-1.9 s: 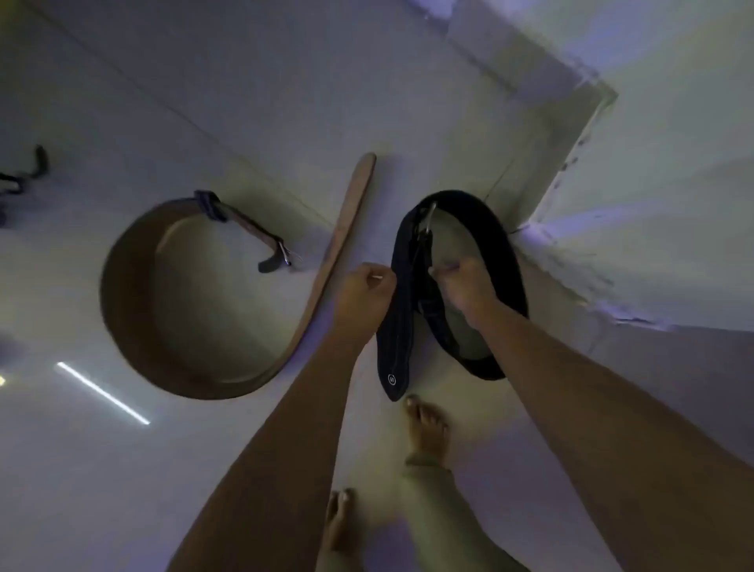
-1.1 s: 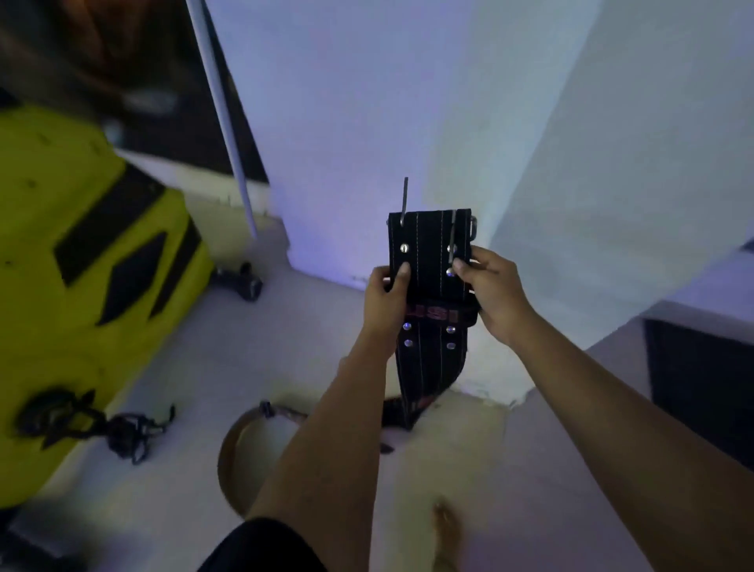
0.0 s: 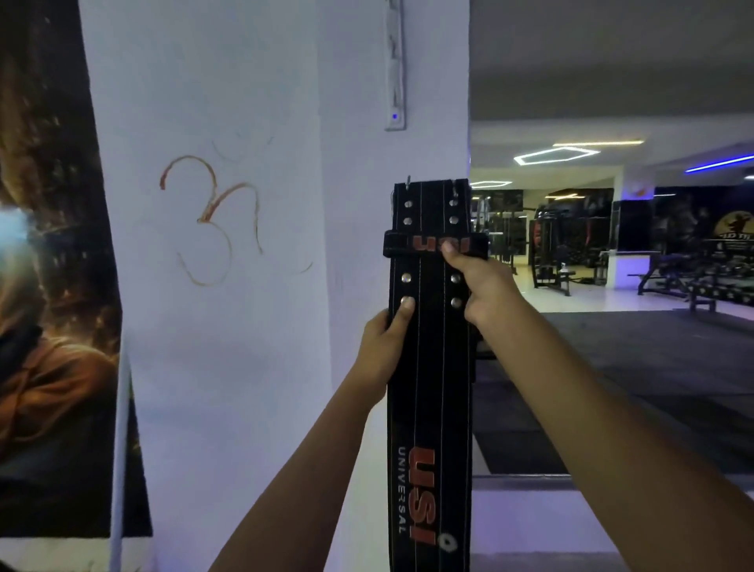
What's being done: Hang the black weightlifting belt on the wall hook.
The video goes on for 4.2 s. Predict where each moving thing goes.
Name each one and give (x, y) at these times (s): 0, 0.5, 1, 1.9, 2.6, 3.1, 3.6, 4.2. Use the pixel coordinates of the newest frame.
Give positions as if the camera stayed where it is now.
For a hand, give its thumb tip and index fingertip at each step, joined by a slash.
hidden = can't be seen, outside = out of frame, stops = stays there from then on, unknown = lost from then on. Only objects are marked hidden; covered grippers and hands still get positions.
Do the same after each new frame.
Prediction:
black USI weightlifting belt: (429, 425) (436, 375) (425, 378) (444, 377) (443, 369) (438, 384) (416, 389) (396, 379)
left hand: (414, 299)/(426, 312) (436, 311)/(437, 306) (427, 349)/(431, 337) (416, 181)/(424, 187) (413, 162)/(424, 166) (412, 179)/(421, 182) (373, 132)/(406, 147) (371, 157)/(386, 162)
right hand: (437, 246)/(444, 250) (459, 193)/(471, 195) (456, 191)/(469, 194) (445, 346)/(445, 330) (453, 363)/(447, 356) (449, 163)/(444, 189) (420, 164)/(441, 170) (438, 135)/(431, 144)

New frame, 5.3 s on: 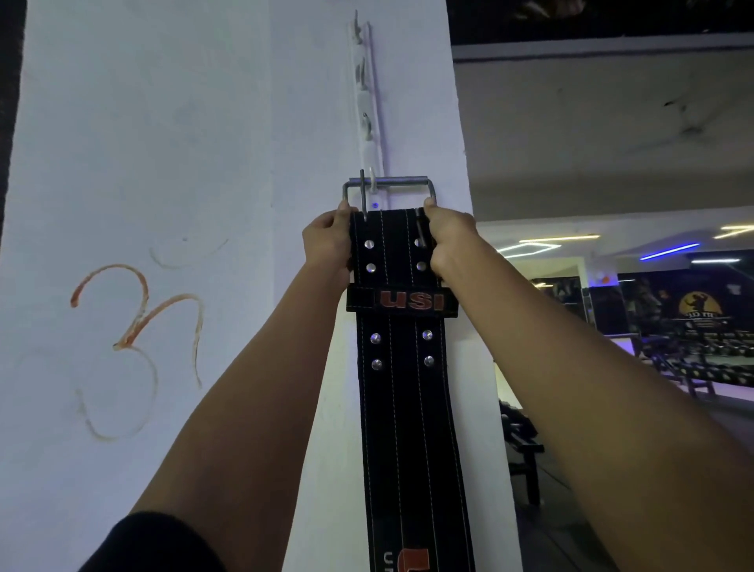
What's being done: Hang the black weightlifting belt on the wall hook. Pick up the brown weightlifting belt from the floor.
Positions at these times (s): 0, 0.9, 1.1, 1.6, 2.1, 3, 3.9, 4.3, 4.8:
black USI weightlifting belt: (411, 454) (392, 557) outside outside stops
left hand: (346, 204)/(362, 214) (365, 383)/(371, 391) (367, 426)/(361, 425) outside unknown
right hand: (424, 203)/(421, 218) (429, 355)/(428, 363) (441, 414)/(441, 410) outside unknown

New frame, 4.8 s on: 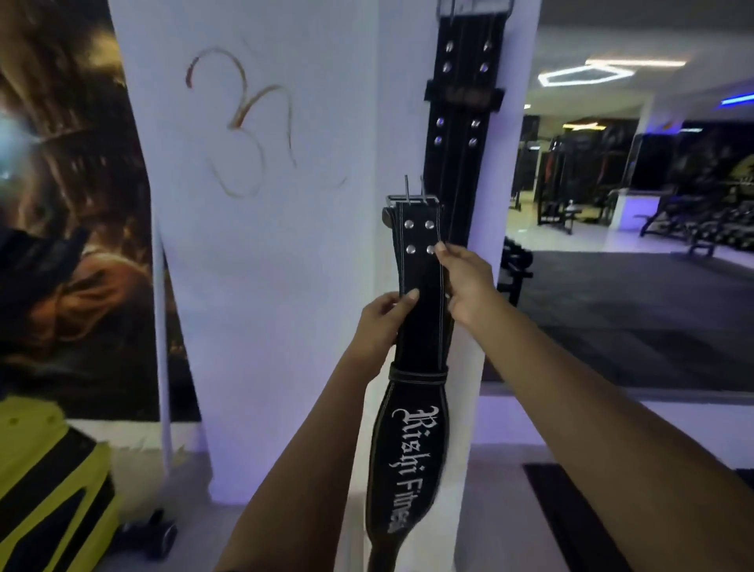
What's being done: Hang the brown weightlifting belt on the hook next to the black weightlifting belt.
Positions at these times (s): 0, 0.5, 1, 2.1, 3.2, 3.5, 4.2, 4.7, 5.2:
brown and black Rishi Fitness weightlifting belt: (410, 436) (526, 358) (517, 337) (509, 301) (524, 309) (545, 308) (555, 321) (542, 323) (547, 327)
left hand: (417, 293)/(418, 306) (461, 140)/(472, 155) (521, 106)/(518, 97) (496, 265)/(495, 272) (531, 119)/(517, 117) (548, 78)/(554, 64) (532, 73)/(527, 59) (518, 81)/(510, 67) (505, 85)/(501, 73)
right hand: (432, 244)/(429, 244) (484, 185)/(476, 171) (515, 220)/(521, 212) (543, 71)/(540, 51) (561, 64)/(570, 48) (572, 81)/(571, 74) (534, 249)/(528, 238) (518, 288)/(517, 269) (516, 178)/(524, 156)

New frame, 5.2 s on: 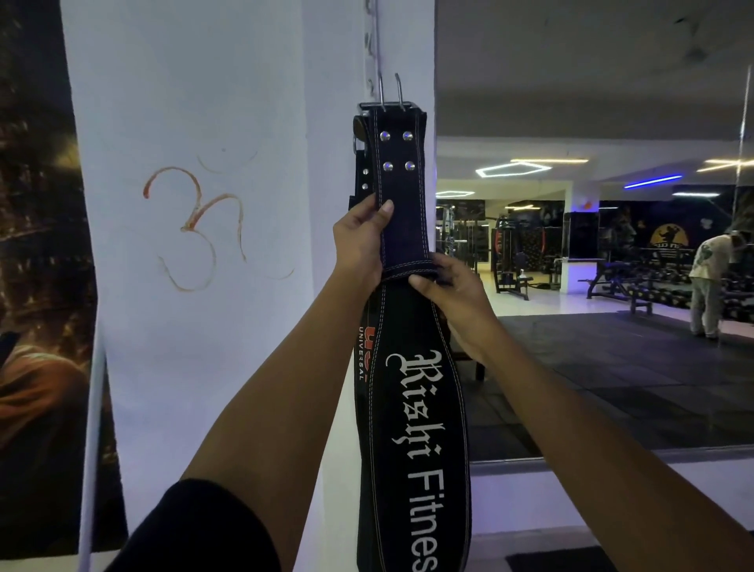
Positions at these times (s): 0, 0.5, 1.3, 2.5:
brown and black Rishi Fitness weightlifting belt: (418, 419) (412, 417) (427, 385) (381, 266)
left hand: (391, 209)/(391, 198) (404, 221)/(400, 208) (398, 153)/(400, 154) (358, 85)/(358, 99)
right hand: (409, 279)/(418, 259) (410, 189)/(406, 203) (420, 152)/(425, 149) (385, 88)/(390, 92)

